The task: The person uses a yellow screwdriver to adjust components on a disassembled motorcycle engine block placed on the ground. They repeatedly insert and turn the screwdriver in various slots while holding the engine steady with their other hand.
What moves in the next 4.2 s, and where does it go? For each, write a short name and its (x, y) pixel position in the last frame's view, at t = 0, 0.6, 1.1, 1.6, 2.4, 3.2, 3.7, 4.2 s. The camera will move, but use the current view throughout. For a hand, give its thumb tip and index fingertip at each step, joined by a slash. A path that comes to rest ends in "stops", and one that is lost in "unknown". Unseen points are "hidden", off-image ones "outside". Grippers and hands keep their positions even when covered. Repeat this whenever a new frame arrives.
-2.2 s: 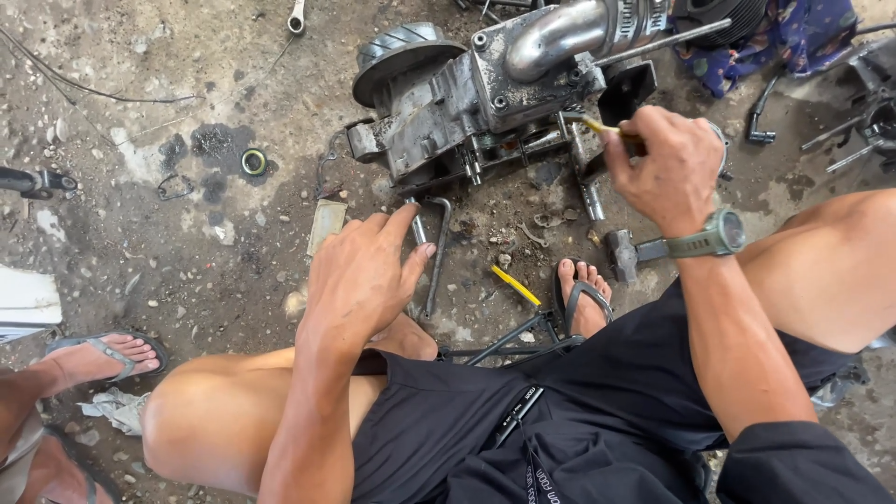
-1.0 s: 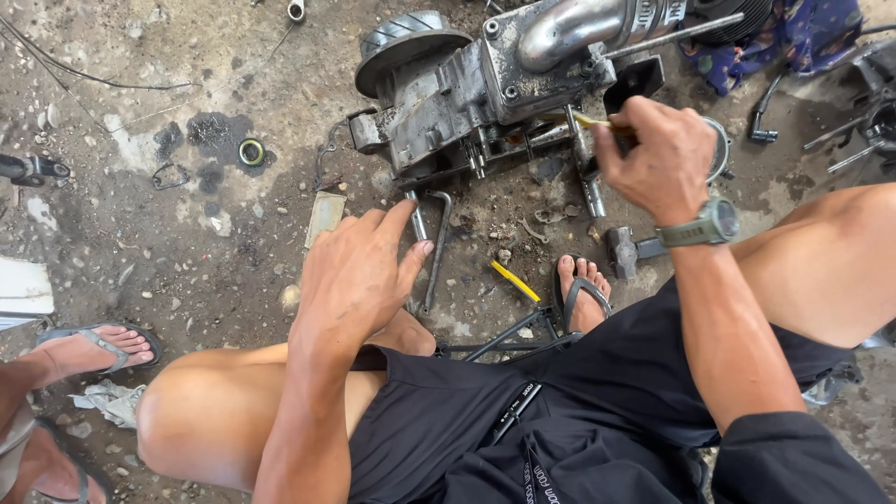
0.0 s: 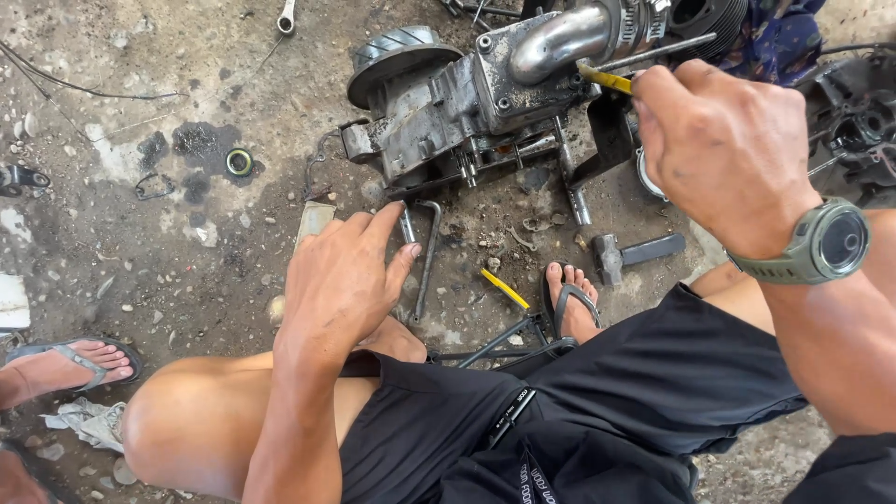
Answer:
yellow-handled wire brush: (655, 95) (619, 137) (623, 133) (619, 154) (610, 139) (592, 132) (601, 143) (582, 137)
right hand: (656, 97)/(661, 112) (628, 144)/(630, 158) (629, 141)/(631, 152) (628, 166)/(629, 182) (620, 151)/(621, 159) (600, 109)/(605, 118) (607, 117)/(613, 134) (586, 121)/(592, 133)

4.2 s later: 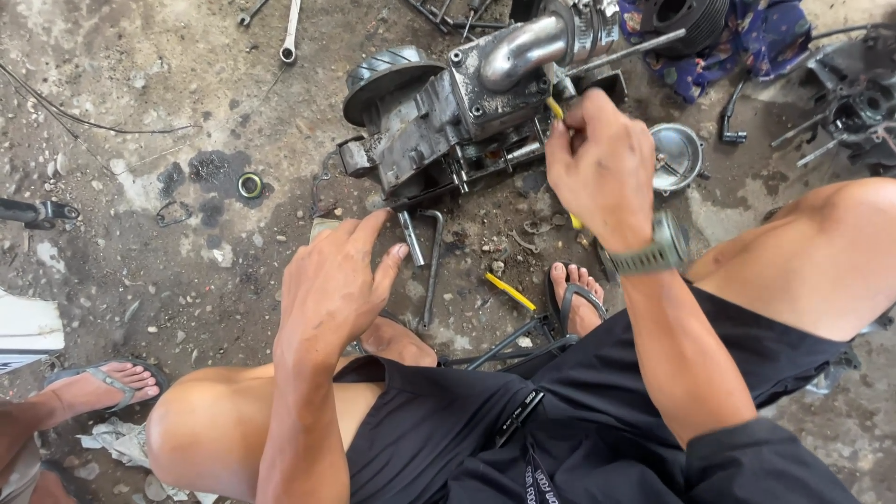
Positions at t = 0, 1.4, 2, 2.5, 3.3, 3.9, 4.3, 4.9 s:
yellow-handled wire brush: (563, 140) (605, 166) (639, 123) (622, 122) (582, 106) (549, 92) (550, 94) (566, 91)
left hand: (397, 247)/(382, 213) (392, 236)/(380, 207) (401, 238)/(384, 205) (425, 232)/(409, 195) (420, 235)/(404, 198) (418, 241)/(402, 203) (421, 242)/(404, 207) (416, 242)/(397, 204)
right hand: (565, 125)/(571, 135) (606, 173)/(608, 158) (630, 135)/(632, 115) (604, 132)/(625, 121) (578, 108)/(597, 126) (535, 93)/(559, 118) (540, 90)/(566, 116) (554, 95)/(572, 107)

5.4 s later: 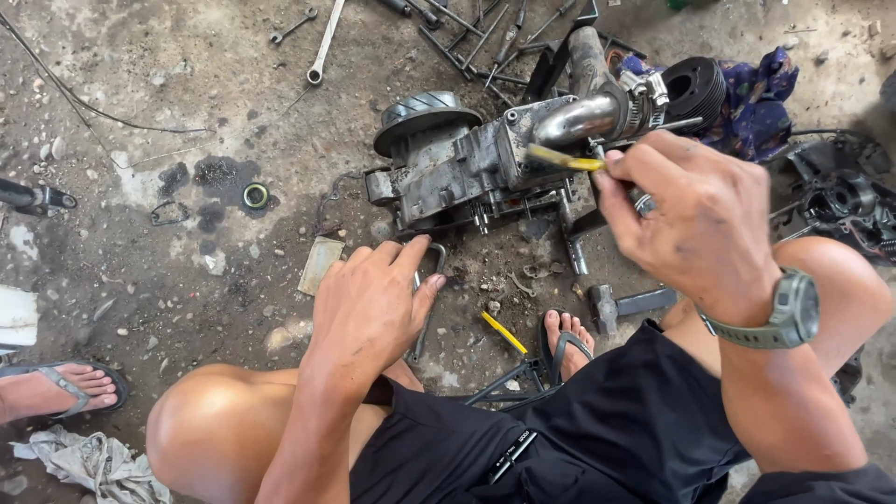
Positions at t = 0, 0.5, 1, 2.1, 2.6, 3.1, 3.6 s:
yellow-handled wire brush: (616, 168) (619, 172) (574, 153) (564, 85) (582, 45) (563, 72) (575, 52)
left hand: (439, 279)/(423, 243) (436, 277)/(420, 241) (440, 282)/(426, 247) (422, 277)/(407, 243) stops
right hand: (607, 167)/(621, 182) (618, 174)/(632, 189) (563, 152)/(587, 183) (563, 99)/(569, 84) (572, 66)/(583, 45) (557, 98)/(583, 83) (565, 71)/(579, 58)

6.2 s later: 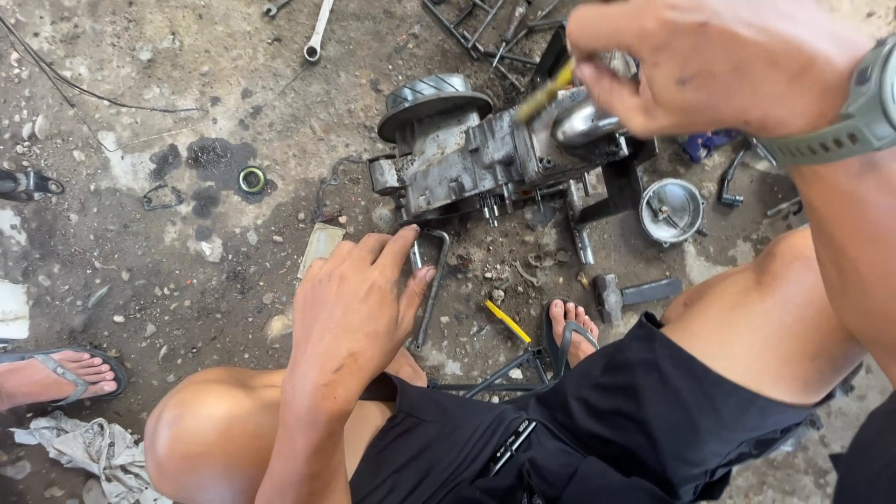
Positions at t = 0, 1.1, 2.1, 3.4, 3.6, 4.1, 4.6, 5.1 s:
yellow-handled wire brush: (585, 63) (585, 53) (647, 191) (617, 200) (651, 199) (603, 202) (657, 206) (639, 199)
left hand: (427, 270)/(410, 233) (429, 268)/(412, 232) (438, 276)/(421, 236) (428, 280)/(410, 241) (413, 282)/(393, 240) (408, 283)/(388, 244) (411, 285)/(392, 246) (422, 285)/(402, 245)
right hand: (591, 56)/(613, 57) (597, 65)/(621, 71) (598, 187)/(621, 204) (574, 194)/(594, 208) (598, 191)/(617, 210) (570, 200)/(592, 217) (607, 193)/(625, 211) (602, 190)/(620, 208)

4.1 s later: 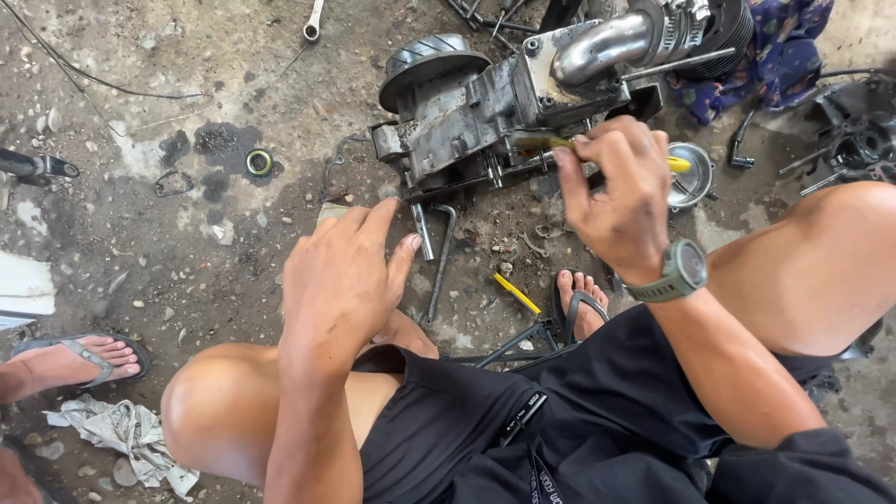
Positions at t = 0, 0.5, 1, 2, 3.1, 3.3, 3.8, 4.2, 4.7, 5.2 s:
yellow-handled wire brush: (602, 150) (656, 150) (639, 146) (673, 144) (680, 128) (691, 128) (686, 125) (684, 101) (689, 82) (699, 78)
left hand: (410, 241)/(390, 206) (414, 243)/(394, 207) (424, 243)/(404, 206) (427, 233)/(404, 204) (440, 229)/(419, 200) (437, 231)/(418, 201) (435, 231)/(413, 199) stops
right hand: (568, 150)/(592, 166) (606, 141)/(625, 158) (601, 139)/(620, 156) (628, 132)/(646, 150) (634, 127)/(656, 147) (647, 131)/(664, 148) (641, 124)/(665, 141) (640, 110)/(668, 123) (641, 95)/(674, 102) (650, 91)/(677, 103)

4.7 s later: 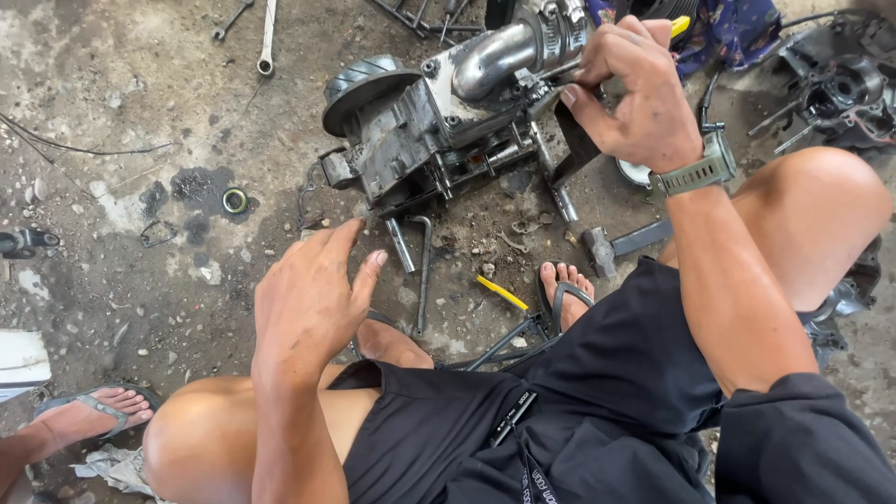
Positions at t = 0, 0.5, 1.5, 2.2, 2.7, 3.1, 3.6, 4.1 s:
yellow-handled wire brush: (605, 70) (614, 64) (627, 143) (552, 195) (543, 182) (542, 182) (542, 172) (534, 200)
left hand: (377, 254)/(355, 224) (378, 255)/(355, 224) (405, 245)/(388, 208) (409, 243)/(392, 205) (408, 241)/(391, 203) stops
right hand: (561, 89)/(594, 92) (571, 83)/(599, 92) (632, 114)/(646, 106) (549, 157)/(552, 148) (538, 142)/(541, 141) (541, 145)/(536, 137) (547, 138)/(540, 129) (540, 154)/(537, 142)

